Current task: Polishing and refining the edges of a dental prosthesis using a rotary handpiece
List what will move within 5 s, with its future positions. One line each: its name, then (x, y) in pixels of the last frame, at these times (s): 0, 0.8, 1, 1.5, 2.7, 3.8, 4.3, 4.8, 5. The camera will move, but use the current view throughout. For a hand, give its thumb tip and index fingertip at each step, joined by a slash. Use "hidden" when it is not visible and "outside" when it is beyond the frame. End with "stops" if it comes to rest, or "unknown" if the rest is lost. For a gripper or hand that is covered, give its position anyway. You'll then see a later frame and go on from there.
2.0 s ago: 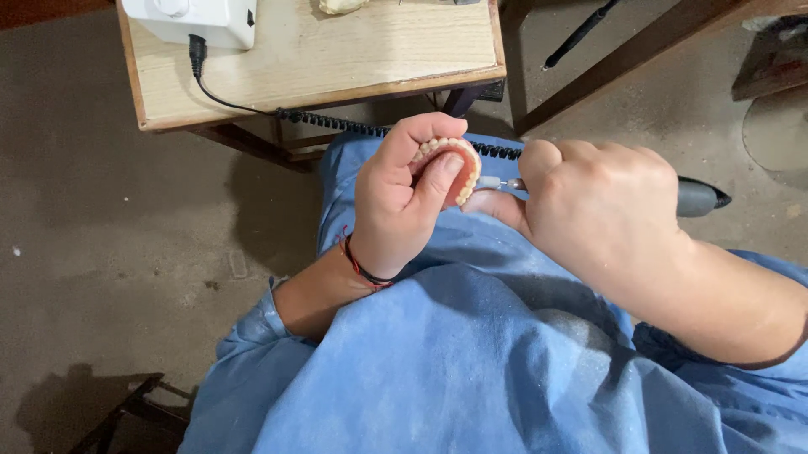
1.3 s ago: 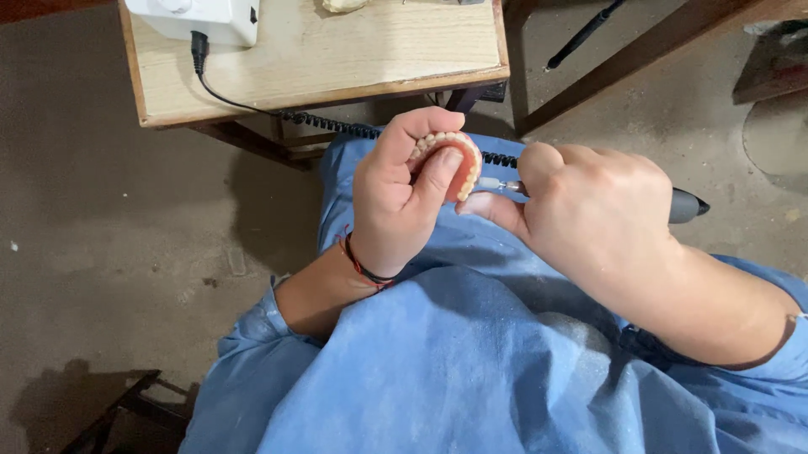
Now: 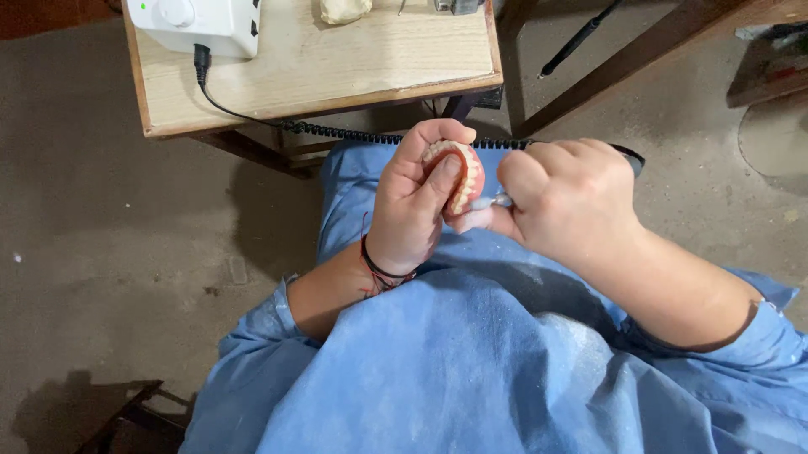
pink denture with white teeth: (461, 174) (474, 200) (473, 201) (470, 204) (485, 203) (483, 211) (484, 199) stops
corded grey rotary handpiece: (555, 184) (536, 187) (533, 197) (548, 176) (545, 183) (530, 205) (552, 183) (542, 192) (539, 182)
left hand: (455, 159)/(470, 142) (470, 182)/(492, 160) (471, 185)/(492, 166) (474, 191)/(477, 174) (488, 204)/(494, 160) (486, 212)/(491, 172) (488, 202)/(490, 165) (483, 189)/(482, 155) (485, 198)/(488, 163)
right hand: (457, 223)/(533, 195) (478, 243)/(511, 184) (473, 244)/(511, 193) (501, 236)/(534, 172) (478, 248)/(533, 176) (481, 249)/(508, 205) (495, 246)/(522, 202) (497, 236)/(528, 185) (496, 242)/(525, 177)

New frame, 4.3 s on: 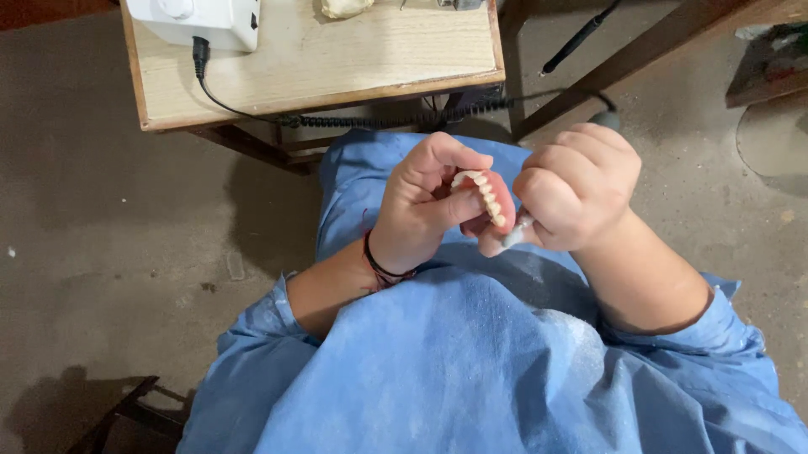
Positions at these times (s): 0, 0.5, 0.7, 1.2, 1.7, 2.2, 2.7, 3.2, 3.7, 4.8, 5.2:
pink denture with white teeth: (487, 198) (488, 189) (489, 195) (487, 192) (470, 180) (439, 169) (450, 187) (447, 184) (447, 182) (452, 180) (454, 174)
corded grey rotary handpiece: (555, 183) (545, 192) (542, 182) (542, 178) (538, 183) (541, 187) (535, 184) (587, 168) (539, 185) (597, 161) (543, 176)
left hand: (491, 201)/(493, 164) (485, 188)/(486, 153) (488, 198)/(492, 162) (485, 196)/(485, 160) (480, 198)/(459, 160) (455, 177)/(445, 166) (455, 189)/(467, 179) (463, 188)/(461, 177) (456, 186)/(457, 175) (462, 184)/(466, 172) (469, 185)/(471, 174)
right hand: (498, 245)/(525, 202) (500, 236)/(531, 184) (499, 242)/(528, 176) (493, 235)/(528, 177) (481, 227)/(532, 178) (495, 209)/(533, 188) (476, 193)/(546, 192) (467, 204)/(567, 181) (467, 191)/(543, 184) (469, 197)/(573, 181) (481, 212)/(542, 176)

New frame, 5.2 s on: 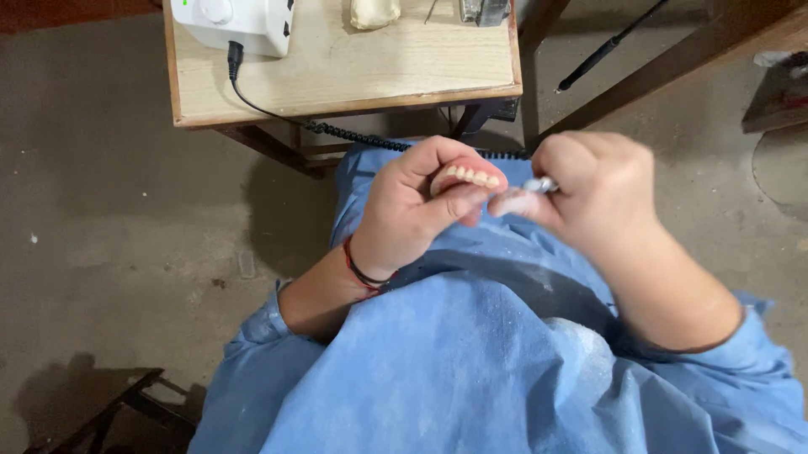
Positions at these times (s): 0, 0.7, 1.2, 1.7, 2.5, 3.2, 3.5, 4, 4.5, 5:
pink denture with white teeth: (470, 177) (484, 202) (482, 199) (486, 203) (493, 214) (482, 191) stops
corded grey rotary handpiece: (555, 184) (542, 208) (544, 202) (547, 186) (540, 213) (535, 201) (528, 203) (536, 195) (535, 197) (530, 200)
left hand: (484, 187)/(486, 177) (498, 213)/(504, 209) (500, 216)/(504, 208) (503, 221)/(508, 210) (509, 237)/(514, 226) (475, 198)/(501, 167) (476, 195)/(502, 164) (478, 198)/(508, 169) (471, 193)/(498, 161) (472, 193)/(498, 162)
right hand: (493, 215)/(554, 184) (497, 244)/(536, 200) (501, 240)/(539, 189) (499, 242)/(542, 181) (509, 262)/(517, 208) (497, 224)/(519, 194) (497, 217)/(520, 194) (497, 209)/(518, 190) (497, 199)/(530, 192) (493, 203)/(528, 195)

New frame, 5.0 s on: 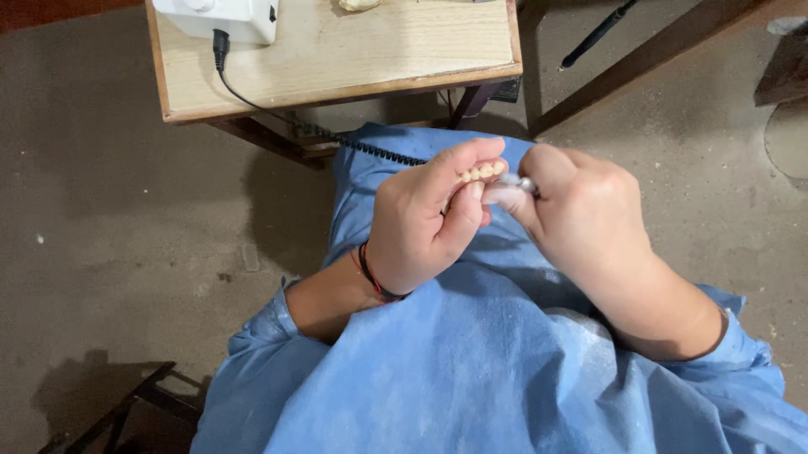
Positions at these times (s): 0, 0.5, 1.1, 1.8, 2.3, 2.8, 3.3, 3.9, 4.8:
pink denture with white teeth: (480, 175) (491, 187) (492, 193) (478, 172) (477, 167) (478, 175) (493, 175) (488, 179) (504, 181)
corded grey rotary handpiece: (532, 185) (549, 182) (549, 183) (518, 190) (526, 179) (558, 165) (541, 197) (544, 219) (551, 203)
left hand: (468, 182)/(495, 148) (477, 188)/(510, 148) (482, 198)/(515, 151) (470, 179)/(493, 138) (467, 173)/(492, 135) (469, 188)/(483, 123) (470, 164)/(495, 149) (474, 172)/(486, 141) (484, 173)/(508, 141)
right hand: (493, 190)/(530, 181) (494, 192)/(562, 188) (498, 209)/(558, 185) (489, 207)/(530, 190) (485, 194)/(535, 180) (515, 188)/(508, 153) (496, 191)/(512, 202) (516, 203)/(497, 218) (524, 179)/(524, 205)

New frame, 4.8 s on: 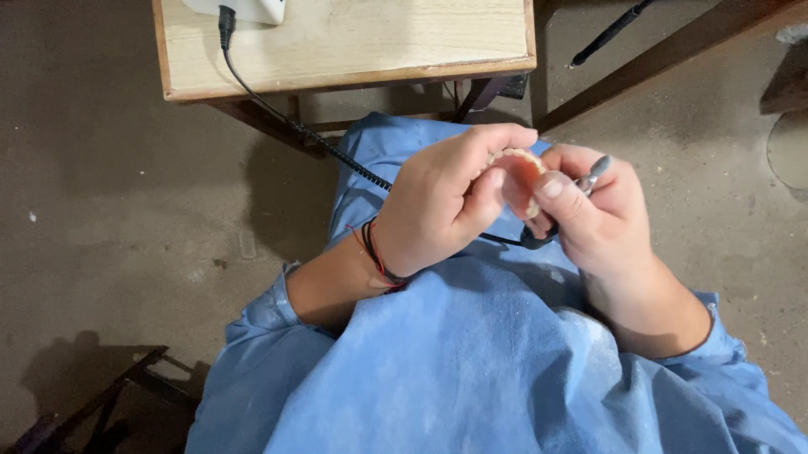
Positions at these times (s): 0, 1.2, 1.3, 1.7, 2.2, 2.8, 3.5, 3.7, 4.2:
pink denture with white teeth: (519, 178) (512, 173) (513, 175) (507, 172) (506, 173) (507, 167) stops
corded grey rotary handpiece: (566, 202) (592, 223) (584, 213) (572, 200) (569, 210) (589, 207) (596, 204) (594, 200) (581, 197)
left hand: (499, 168)/(526, 136) (528, 214)/(528, 138) (525, 205)/(530, 142) (515, 205)/(524, 133) (515, 201)/(528, 135) (515, 201)/(525, 130) (516, 188)/(519, 123) (516, 188)/(519, 126) (518, 196)/(521, 127)
right hand: (540, 176)/(536, 203) (548, 231)/(579, 219) (538, 230)/(586, 211) (525, 224)/(589, 205) (520, 218)/(588, 217) (525, 212)/(603, 215) (525, 207)/(606, 215) (522, 205)/(603, 204) (524, 211)/(600, 205)

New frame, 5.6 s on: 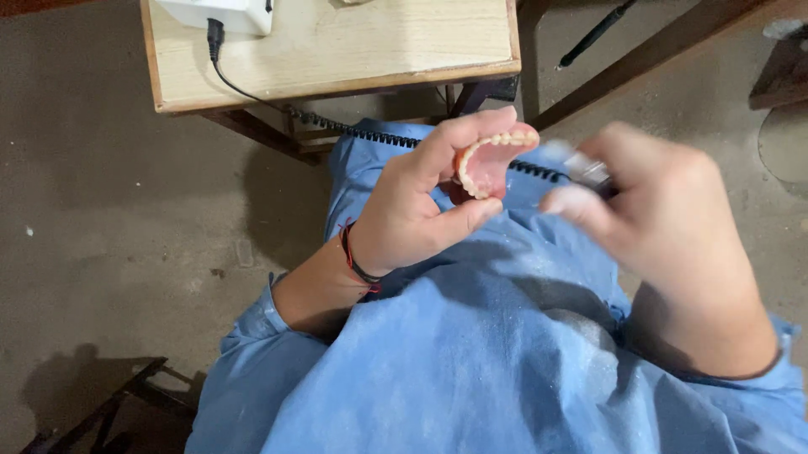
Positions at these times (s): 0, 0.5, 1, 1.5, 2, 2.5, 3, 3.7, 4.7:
pink denture with white teeth: (490, 160) (508, 192) (516, 201) (520, 208) (518, 208) (528, 214) (529, 216) (531, 215) (535, 207)
corded grey rotary handpiece: (598, 175) (591, 198) (591, 200) (618, 221) (612, 218) (611, 221) (621, 226) (633, 234) (629, 191)
left hand: (500, 205)/(504, 116) (507, 196)/(494, 173) (511, 209)/(504, 189) (512, 213)/(504, 195) (515, 221)/(506, 190) (495, 221)/(531, 193) (493, 203)/(534, 191) (489, 189)/(531, 188) (500, 200)/(530, 189)
right hand: (545, 206)/(584, 172) (517, 202)/(525, 170) (521, 202)/(535, 175) (530, 220)/(550, 188) (525, 218)/(545, 189) (527, 219)/(546, 202) (526, 218)/(553, 200) (537, 226)/(560, 194) (541, 214)/(547, 177)

